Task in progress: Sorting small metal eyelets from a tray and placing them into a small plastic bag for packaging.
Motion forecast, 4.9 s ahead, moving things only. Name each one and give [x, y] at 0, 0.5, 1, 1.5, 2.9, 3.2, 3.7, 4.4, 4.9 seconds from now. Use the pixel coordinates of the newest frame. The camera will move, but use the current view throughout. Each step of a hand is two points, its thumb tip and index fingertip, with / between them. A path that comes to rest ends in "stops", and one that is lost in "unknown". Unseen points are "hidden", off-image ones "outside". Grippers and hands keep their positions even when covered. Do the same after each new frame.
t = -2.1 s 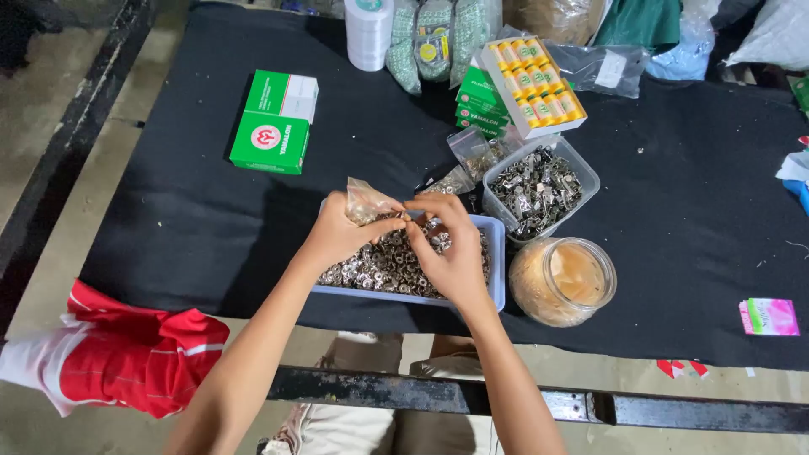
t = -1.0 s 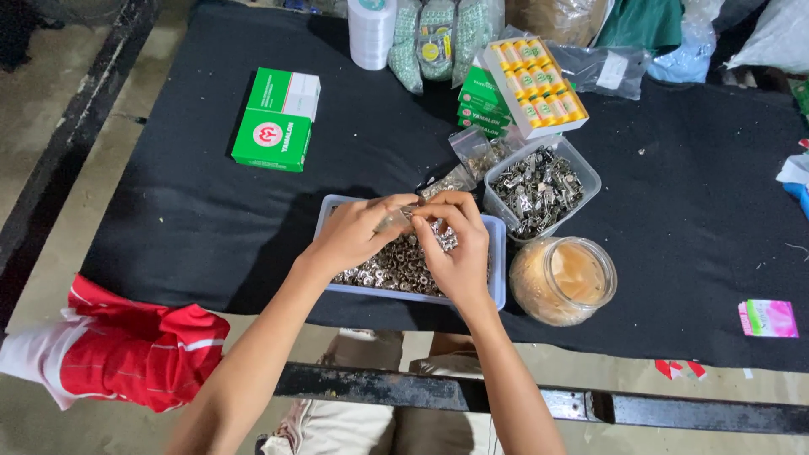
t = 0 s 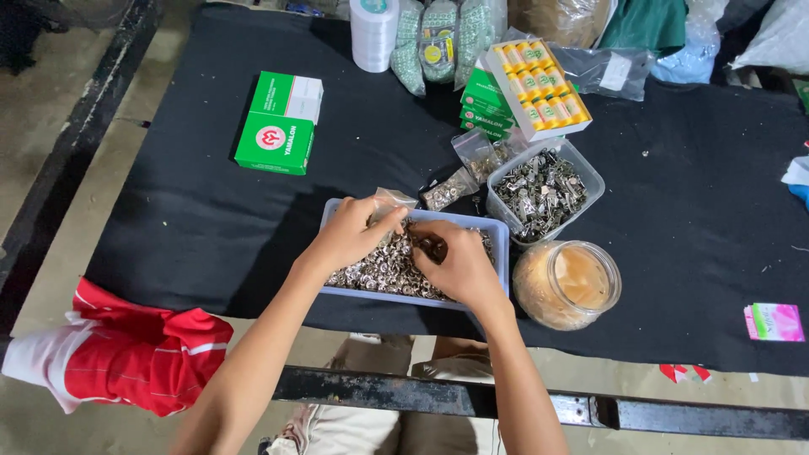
small clear plastic bag of eyelets: [391, 206] [391, 211] [392, 216] [392, 222] [385, 209] [385, 209] [398, 222] [399, 223] [391, 211]
left hand: [403, 211]/[396, 233] [412, 217]/[406, 226] [408, 231]/[408, 224] [414, 248]/[408, 225] [400, 225]/[409, 207] [401, 223]/[413, 217] [406, 238]/[414, 207] [407, 240]/[405, 213] [402, 218]/[384, 213]
right hand: [414, 249]/[411, 229] [428, 228]/[421, 223] [415, 243]/[411, 231] [424, 239]/[418, 229] [428, 225]/[422, 210] [418, 228]/[413, 218] [423, 223]/[423, 221] [426, 222]/[418, 214] [399, 267]/[415, 236]

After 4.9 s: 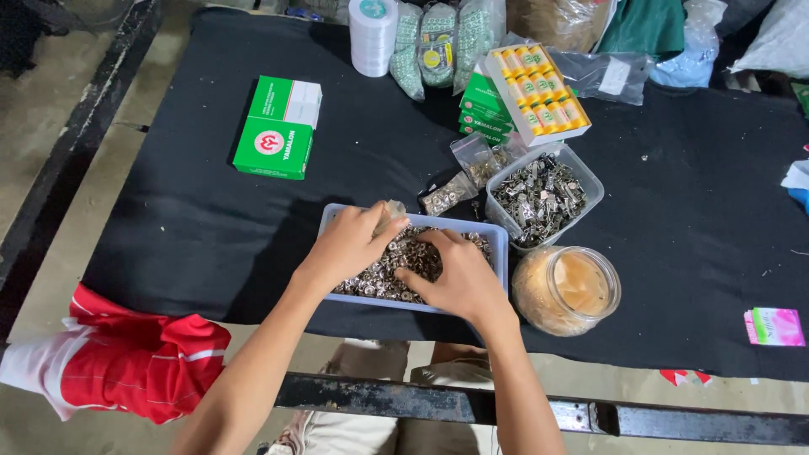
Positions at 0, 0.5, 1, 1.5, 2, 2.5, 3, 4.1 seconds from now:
small clear plastic bag of eyelets: [391, 215] [401, 221] [396, 214] [390, 212] [392, 224] [393, 232] [396, 238] [405, 254]
left hand: [401, 222]/[384, 216] [413, 222]/[389, 258] [408, 221]/[403, 237] [406, 218]/[411, 212] [412, 250]/[404, 234] [413, 253]/[418, 234] [406, 250]/[403, 239] [415, 265]/[408, 261]
right hand: [399, 272]/[415, 241] [397, 280]/[416, 237] [412, 257]/[423, 233] [431, 262]/[414, 235] [422, 245]/[406, 233] [436, 236]/[418, 218] [434, 242]/[428, 231] [438, 229]/[433, 226]

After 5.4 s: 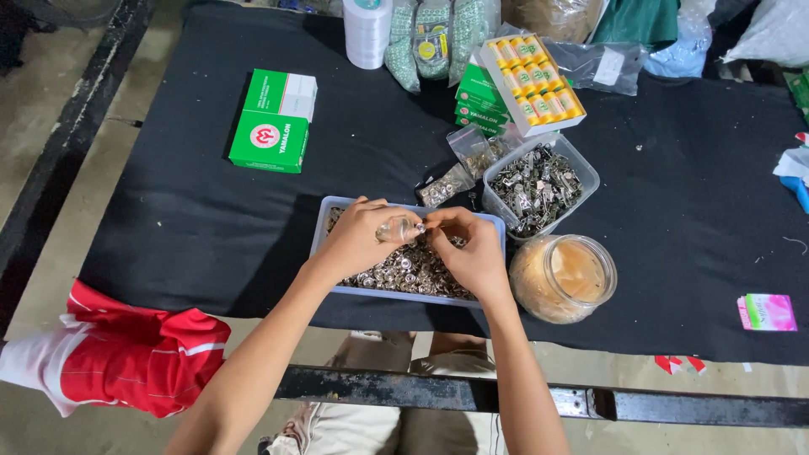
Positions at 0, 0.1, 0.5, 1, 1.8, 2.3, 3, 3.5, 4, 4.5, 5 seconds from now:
small clear plastic bag of eyelets: [397, 230] [396, 228] [396, 228] [398, 231] [398, 233] [397, 237] [402, 229] [402, 231] [398, 233] [387, 195] [394, 196]
left hand: [411, 234]/[417, 225] [409, 233]/[415, 223] [407, 236]/[418, 221] [409, 240]/[422, 223] [414, 233]/[418, 227] [418, 240]/[418, 232] [422, 246]/[412, 215] [419, 247]/[412, 217] [405, 249]/[415, 221] [401, 207]/[393, 197] [400, 209]/[396, 193]
right hand: [435, 231]/[427, 216] [441, 234]/[432, 218] [435, 247]/[428, 236] [433, 230]/[430, 218] [426, 233]/[426, 222] [420, 236]/[424, 223] [431, 225]/[428, 216] [428, 233]/[416, 220] [401, 243]/[410, 233] [429, 245]/[422, 237] [423, 258]/[416, 245]

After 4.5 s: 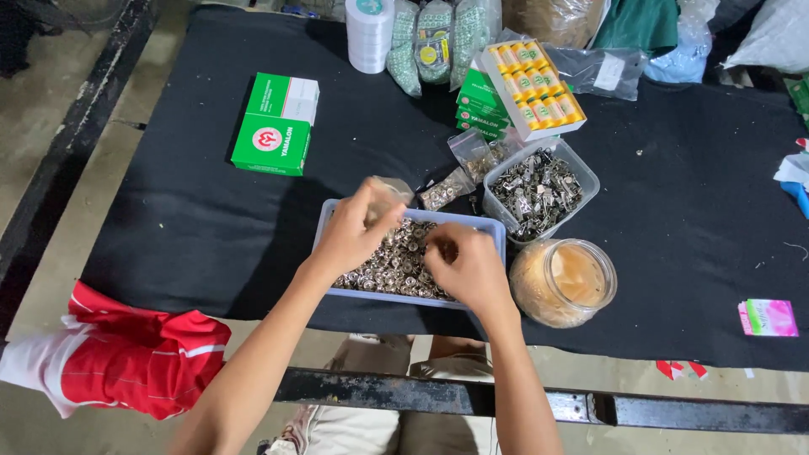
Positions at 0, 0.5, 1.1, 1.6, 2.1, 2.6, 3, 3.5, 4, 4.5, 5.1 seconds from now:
small clear plastic bag of eyelets: [387, 198] [394, 200] [406, 231] [405, 220] [396, 206] [396, 230] [395, 228] [404, 232] [333, 186] [333, 184] [381, 203]
left hand: [401, 210]/[393, 201] [400, 212]/[396, 196] [422, 243]/[417, 220] [416, 228]/[417, 208] [404, 214]/[396, 202] [425, 251]/[417, 235] [421, 248]/[418, 228] [420, 251]/[426, 214] [326, 165]/[330, 162] [335, 166]/[339, 162] [394, 201]/[399, 207]
right hand: [429, 249]/[422, 240] [422, 261]/[416, 249] [432, 233]/[437, 228] [434, 225]/[427, 218] [423, 267]/[414, 259] [420, 243]/[415, 237] [422, 240]/[415, 236] [428, 229]/[424, 226] [354, 285]/[358, 232] [348, 276]/[343, 249] [422, 272]/[416, 249]

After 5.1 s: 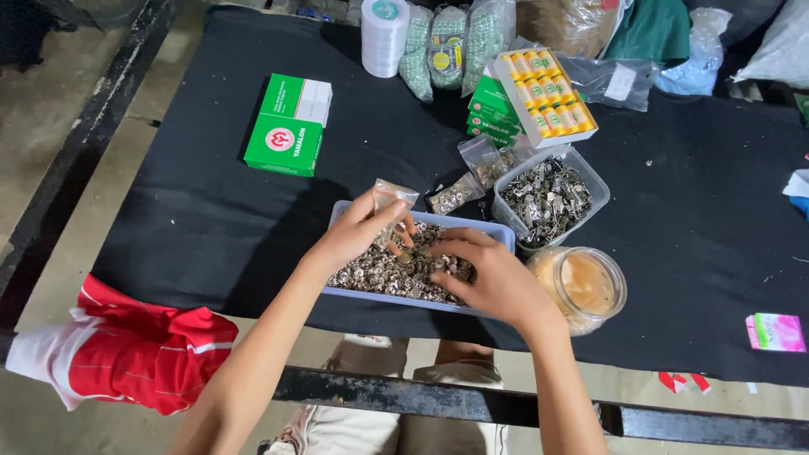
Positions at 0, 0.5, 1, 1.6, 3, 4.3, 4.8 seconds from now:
small clear plastic bag of eyelets: [392, 206] [401, 213] [399, 217] [403, 232] [407, 224] [406, 223] [402, 236]
left hand: [405, 204]/[409, 210] [413, 217]/[415, 220] [421, 248]/[415, 216] [423, 250]/[432, 227] [419, 226]/[428, 220] [415, 229]/[430, 204] [425, 251]/[434, 237]
right hand: [432, 275]/[426, 252] [427, 281]/[458, 236] [423, 269]/[434, 227] [438, 259]/[435, 246] [425, 272]/[419, 259] [413, 275]/[411, 265] [435, 243]/[426, 245]

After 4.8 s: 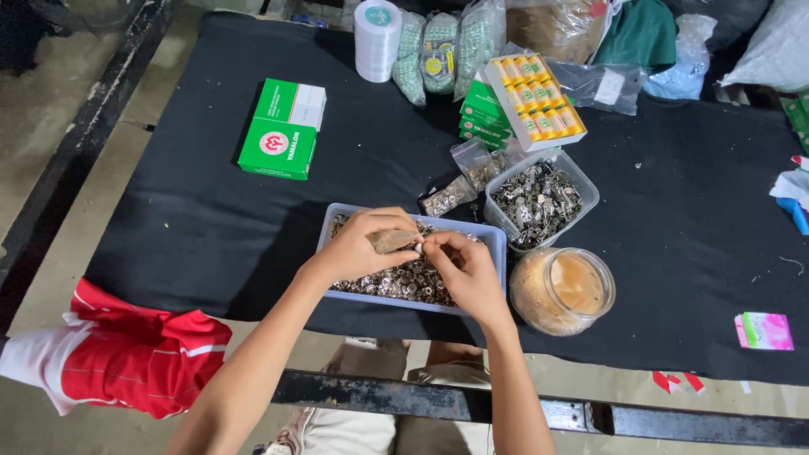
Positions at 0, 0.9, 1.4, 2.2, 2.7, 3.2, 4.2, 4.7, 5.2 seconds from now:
small clear plastic bag of eyelets: [393, 239] [399, 244] [402, 241] [371, 195] [387, 202] [397, 240] [390, 221] [390, 230] [390, 229]
left hand: [416, 253]/[425, 239] [417, 253]/[425, 243] [426, 260]/[422, 241] [387, 198]/[388, 181] [394, 205]/[404, 190] [421, 261]/[429, 226] [411, 232]/[420, 206] [411, 248]/[422, 221] [410, 246]/[421, 222]
right hand: [426, 246]/[418, 247] [425, 252]/[423, 241] [433, 240]/[434, 236] [410, 264]/[403, 252] [408, 263]/[404, 256] [431, 239]/[425, 237] [416, 252]/[420, 243] stops

